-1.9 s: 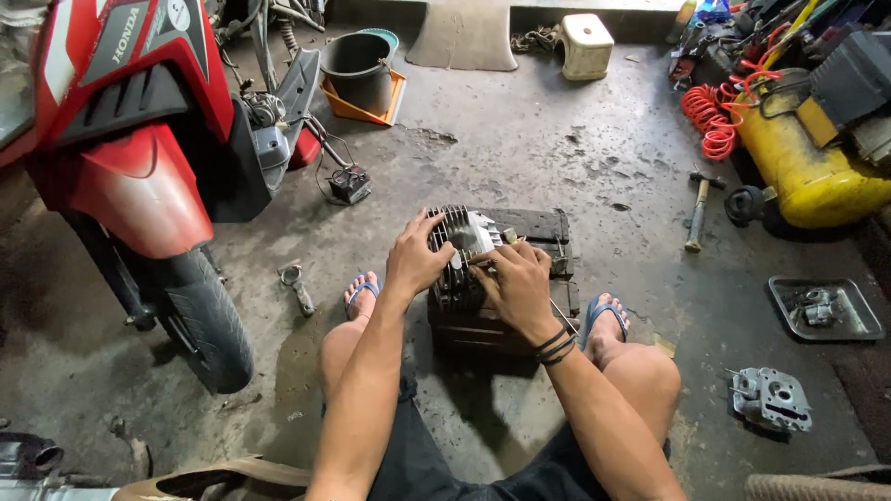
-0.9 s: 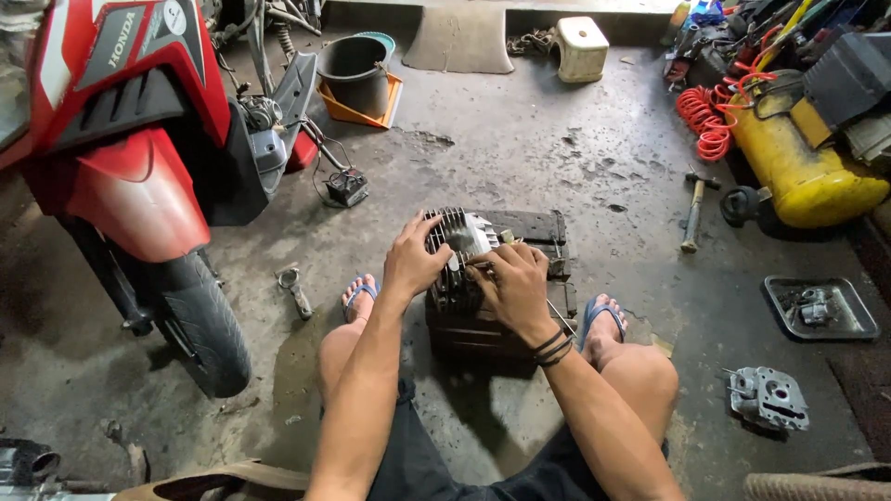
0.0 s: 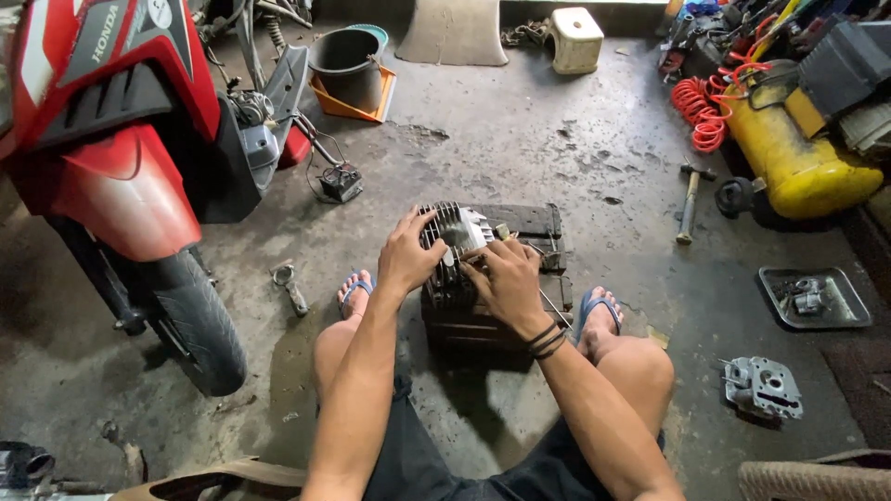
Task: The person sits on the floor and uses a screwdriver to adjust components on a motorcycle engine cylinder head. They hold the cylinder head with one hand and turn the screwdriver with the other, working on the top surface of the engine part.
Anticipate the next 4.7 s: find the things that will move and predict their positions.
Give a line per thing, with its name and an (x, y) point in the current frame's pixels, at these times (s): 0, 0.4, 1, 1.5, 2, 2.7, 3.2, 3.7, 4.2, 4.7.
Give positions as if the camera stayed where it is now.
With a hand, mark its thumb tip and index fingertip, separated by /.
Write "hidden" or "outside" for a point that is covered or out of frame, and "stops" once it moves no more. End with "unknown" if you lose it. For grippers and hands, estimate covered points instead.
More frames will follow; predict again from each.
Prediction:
right hand: (465, 268)/(466, 259) (463, 268)/(468, 259) (462, 268)/(465, 259) (462, 268)/(467, 259) (466, 263)/(468, 258) (466, 266)/(469, 261) (470, 265)/(471, 261) (488, 253)/(487, 246) (476, 271)/(476, 266) (480, 283)/(478, 275)

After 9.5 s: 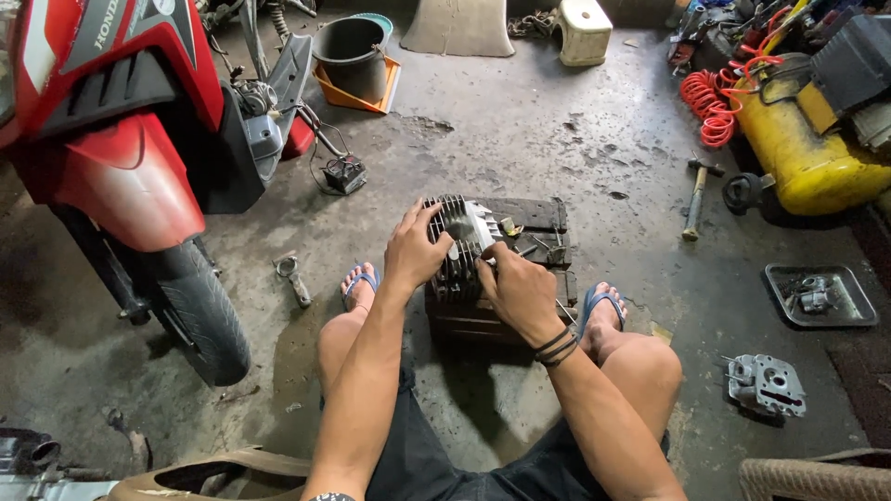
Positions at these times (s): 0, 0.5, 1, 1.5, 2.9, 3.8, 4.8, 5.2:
small screwdriver: (483, 256) (483, 257) (486, 257) (482, 263) (484, 279) (482, 266) (484, 278) (486, 277)
right hand: (482, 265)/(491, 260) (485, 262)/(493, 259) (488, 260)/(492, 259) (481, 271)/(489, 269) (488, 290)/(490, 292) (484, 278)/(485, 279) (484, 291)/(491, 290) (489, 288)/(495, 287)

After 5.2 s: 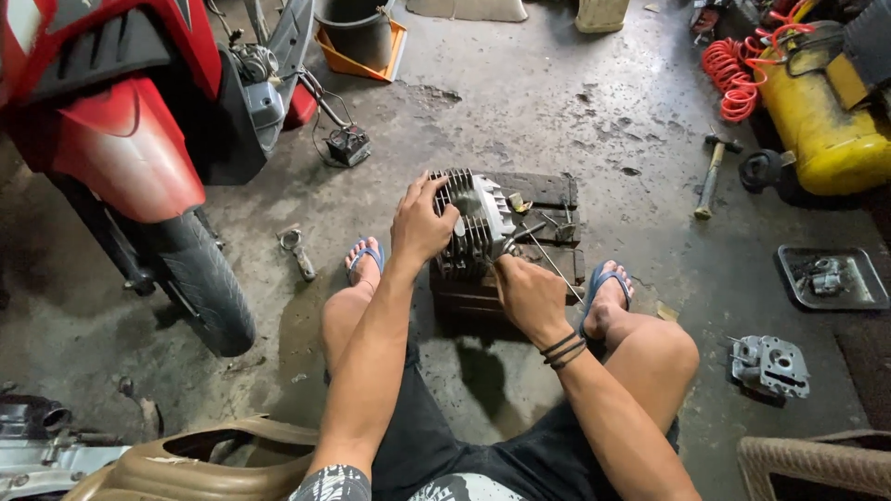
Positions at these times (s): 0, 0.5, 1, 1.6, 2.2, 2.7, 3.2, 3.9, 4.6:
right hand: (497, 270)/(503, 269) (491, 257)/(497, 261) (493, 267)/(499, 264) (494, 257)/(496, 254) (496, 253)/(499, 255) (487, 261)/(490, 261) (493, 248)/(494, 249) (491, 258)/(500, 262) (494, 258)/(502, 257)

